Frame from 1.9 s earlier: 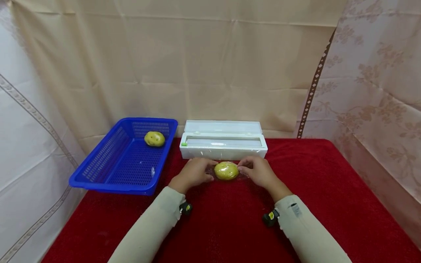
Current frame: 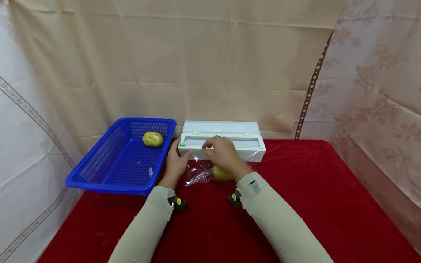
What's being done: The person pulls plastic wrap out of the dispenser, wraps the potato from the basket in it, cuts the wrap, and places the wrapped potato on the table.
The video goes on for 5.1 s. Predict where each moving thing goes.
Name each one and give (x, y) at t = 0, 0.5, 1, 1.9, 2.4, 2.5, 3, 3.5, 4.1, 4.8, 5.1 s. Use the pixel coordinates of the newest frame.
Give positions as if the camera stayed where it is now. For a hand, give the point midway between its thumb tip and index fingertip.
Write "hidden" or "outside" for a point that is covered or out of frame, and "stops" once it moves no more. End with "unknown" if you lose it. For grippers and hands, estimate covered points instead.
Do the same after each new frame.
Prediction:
green cutter slider: (182, 145) (182, 145) (183, 145) (188, 146) (190, 145) (190, 146) (195, 146) (205, 146) (216, 146) (222, 146) (225, 146)
right hand: (205, 149) (187, 144) (184, 143) (190, 144) (192, 144) (192, 144) (196, 145) (206, 145) (218, 146) (224, 145) (227, 145)

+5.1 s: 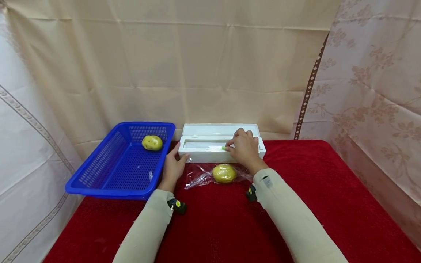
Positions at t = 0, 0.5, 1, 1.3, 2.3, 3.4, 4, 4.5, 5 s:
green cutter slider: (224, 148) (242, 148) (246, 148) (255, 148) (258, 148) (261, 148) stops
right hand: (227, 147) (244, 148) (249, 148) (257, 148) (261, 148) (263, 147) (254, 151) (257, 154) (259, 160)

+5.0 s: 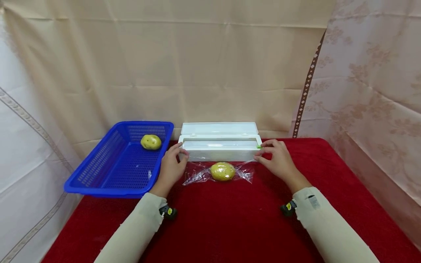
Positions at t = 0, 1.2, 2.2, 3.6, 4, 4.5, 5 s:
yellow potato: (223, 172) (223, 172) (222, 171) (223, 178) (225, 187) (224, 197) (224, 198)
clear plastic wrap sheet: (220, 170) (220, 173) (219, 172) (224, 181) (225, 191) (224, 199) (224, 201)
left hand: (188, 156) (189, 176) (217, 182) (216, 182) (213, 185) (214, 194) (214, 190)
right hand: (256, 158) (253, 175) (231, 162) (232, 176) (233, 186) (233, 195) (233, 191)

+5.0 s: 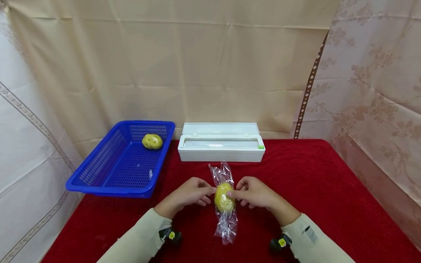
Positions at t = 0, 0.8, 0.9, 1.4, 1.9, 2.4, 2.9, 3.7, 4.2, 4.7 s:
clear plastic wrap sheet: (225, 201) (224, 201) (224, 201) (225, 201) (224, 198) (222, 193) (222, 191) stops
left hand: (215, 190) (213, 201) (213, 205) (219, 210) (222, 213) (222, 212) (225, 210) (221, 198) (222, 195) (224, 198)
right hand: (233, 191) (239, 201) (239, 205) (233, 211) (232, 208) (232, 214) (233, 205) (233, 196) (227, 198) (227, 197)

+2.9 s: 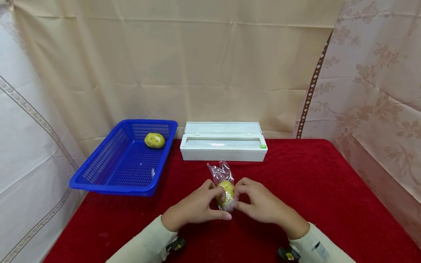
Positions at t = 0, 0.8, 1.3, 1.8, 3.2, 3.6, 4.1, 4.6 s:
clear plastic wrap sheet: (224, 190) (225, 189) (226, 188) (226, 187) (226, 196) (230, 200) (227, 209) (228, 209)
left hand: (227, 209) (224, 198) (224, 194) (227, 197) (218, 195) (214, 188) (212, 192) (212, 206)
right hand: (235, 204) (235, 195) (230, 197) (230, 196) (233, 190) (234, 194) (238, 197) (235, 203)

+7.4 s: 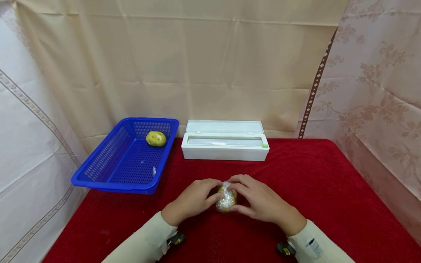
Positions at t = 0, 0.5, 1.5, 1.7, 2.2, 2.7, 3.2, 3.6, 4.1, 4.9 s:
left hand: (224, 190) (226, 192) (226, 194) (226, 194) (226, 185) (226, 185) (224, 187) (224, 194) (224, 193) (226, 199)
right hand: (230, 199) (227, 198) (228, 197) (228, 197) (229, 192) (231, 186) (231, 194) (232, 194) (232, 192) (231, 202)

